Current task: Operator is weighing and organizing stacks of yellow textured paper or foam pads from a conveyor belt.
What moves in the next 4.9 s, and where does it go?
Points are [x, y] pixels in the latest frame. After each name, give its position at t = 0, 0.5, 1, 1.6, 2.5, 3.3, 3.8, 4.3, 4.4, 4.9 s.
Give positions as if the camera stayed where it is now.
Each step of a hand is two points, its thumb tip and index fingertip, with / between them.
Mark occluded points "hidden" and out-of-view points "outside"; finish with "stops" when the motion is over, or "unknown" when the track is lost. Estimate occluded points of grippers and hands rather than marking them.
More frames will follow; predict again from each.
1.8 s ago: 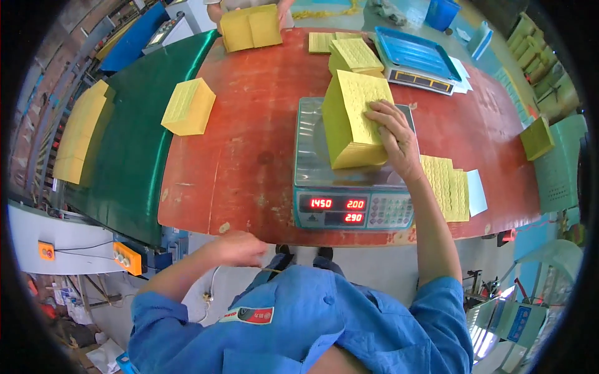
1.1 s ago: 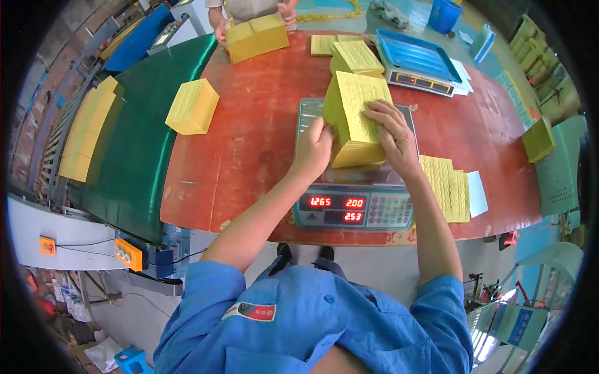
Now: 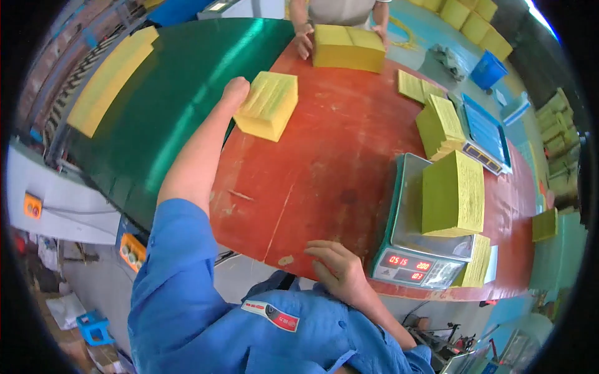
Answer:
thick stack of yellow embossed paper: [268, 105] [310, 217] [307, 248] [310, 275] [473, 210] [482, 169] [469, 159] [474, 166] [479, 169] [485, 183]
left hand: [247, 86]/[249, 88] [322, 172]/[323, 172] [235, 279]/[234, 267] [282, 284]/[290, 270] [449, 231]/[454, 208] [490, 170]/[466, 159] [445, 147]/[443, 154] [446, 169]/[438, 163] [448, 181]/[441, 170] [402, 272]/[408, 265]
right hand: [317, 264]/[312, 252] [349, 227]/[356, 203] [326, 245]/[335, 229] [321, 281]/[335, 260] [485, 237]/[479, 215] [485, 183]/[474, 176] [484, 176]/[466, 166] [484, 193]/[471, 176] [484, 208]/[472, 187] [455, 286]/[448, 272]

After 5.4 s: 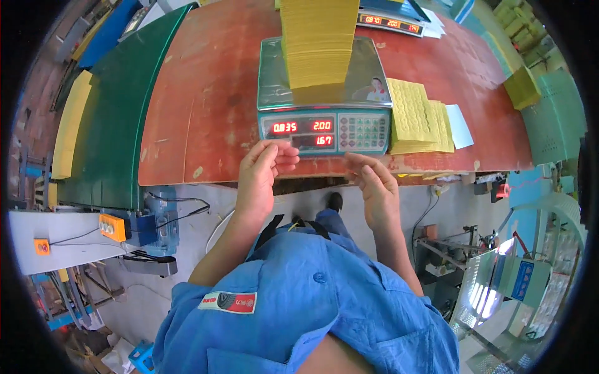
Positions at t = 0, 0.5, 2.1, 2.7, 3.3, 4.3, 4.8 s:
short pile of yellow embossed paper: [410, 115] [410, 115] [419, 97] [413, 97] stops
thin bundle of yellow paper sheets: hidden hidden hidden hidden hidden outside [317, 3]
left hand: [273, 145]/[287, 145] [353, 151]/[360, 151] [407, 131]/[416, 100] [389, 113]/[388, 108] [339, 126]/[346, 122] [287, 8]/[289, 10] [329, 26]/[326, 18]
right hand: [365, 168]/[352, 157] [379, 169]/[368, 162] [440, 156]/[441, 150] [426, 116]/[428, 110] [440, 143]/[434, 139] [448, 164]/[454, 159] [451, 174]/[453, 169]

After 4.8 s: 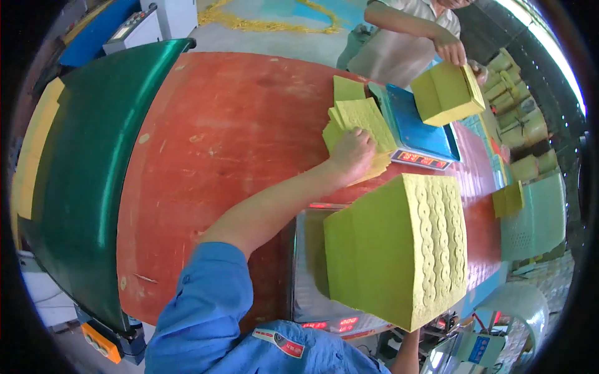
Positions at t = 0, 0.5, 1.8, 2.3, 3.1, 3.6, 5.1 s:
thin bundle of yellow paper sheets: [365, 123] [362, 119] [236, 337] [221, 307] [208, 311] [475, 269] [426, 212]
left hand: [369, 161]/[368, 148] [371, 156]/[369, 150] [223, 364]/[205, 350] [204, 311]/[202, 296] [192, 312]/[192, 302] [417, 288]/[402, 257] [388, 205]/[375, 210]
right hand: [432, 300]/[434, 294] [428, 298]/[432, 293] [248, 337]/[240, 327] [244, 311]/[236, 297] [238, 318]/[241, 309] [495, 277]/[478, 252] [453, 216]/[451, 192]

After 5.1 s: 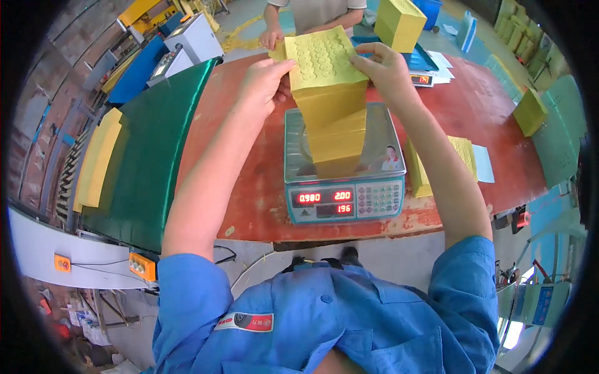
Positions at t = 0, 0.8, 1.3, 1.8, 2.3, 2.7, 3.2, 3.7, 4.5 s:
few yellow embossed paper sheets: hidden hidden hidden hidden [326, 58] [319, 60] [315, 63] [309, 61] [306, 55]
left hand: [291, 61]/[291, 69] [267, 74]/[269, 86] [256, 88]/[261, 97] [269, 71]/[273, 80] [275, 46]/[275, 41] [291, 65]/[293, 57] [277, 71]/[275, 71] [273, 76]/[271, 75] [260, 73]/[259, 72]
right hand: [352, 59]/[356, 53] [372, 59]/[365, 60] [389, 74]/[382, 68] [389, 71]/[381, 65] [380, 67]/[373, 60] [354, 60]/[351, 54] [353, 62]/[349, 58] [343, 64]/[342, 64] [321, 50]/[322, 53]

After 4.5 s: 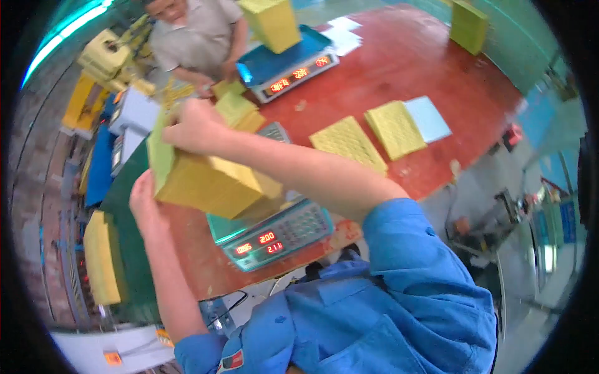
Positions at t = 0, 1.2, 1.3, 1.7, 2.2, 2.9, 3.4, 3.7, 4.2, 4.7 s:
few yellow embossed paper sheets: [163, 145] [354, 147] [353, 149] stops
yellow embossed paper sheet: hidden hidden hidden hidden hidden [234, 108] [234, 108] [235, 107] [236, 106] [168, 115]
left hand: [148, 174]/[151, 168] [317, 182]/[318, 168] [317, 163]/[317, 150] [317, 137]/[315, 131] [312, 139]/[309, 135] [255, 206]/[254, 190] [184, 139]/[182, 138] [241, 129]/[236, 122] [241, 126]/[239, 123] [159, 130]/[161, 130]
right hand: [168, 135]/[177, 129] [380, 149]/[380, 142] [379, 149]/[379, 139] [377, 151]/[377, 140] [386, 173]/[387, 168] [407, 190]/[405, 188] [404, 199]/[402, 198] [407, 201]/[405, 199] [405, 199]/[405, 198] [399, 202]/[397, 201]

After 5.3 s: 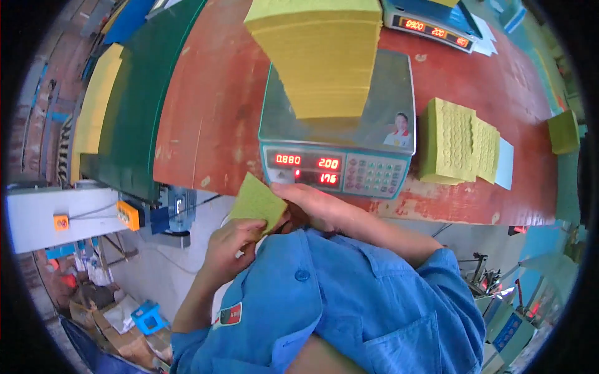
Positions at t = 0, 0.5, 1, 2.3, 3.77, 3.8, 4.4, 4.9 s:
yellow embossed paper sheet: [256, 204] [225, 184] outside outside hidden hidden outside outside
left hand: [251, 246]/[253, 239] [198, 201]/[206, 192] outside outside [183, 30]/[185, 48] [184, 29]/[186, 47] [230, 18]/[236, 25] [334, 23]/[331, 16]
right hand: [277, 187]/[262, 202] [262, 192]/[252, 180] outside outside [445, 79]/[431, 67] [444, 78]/[430, 65] [444, 93]/[433, 84] [417, 177]/[411, 170]

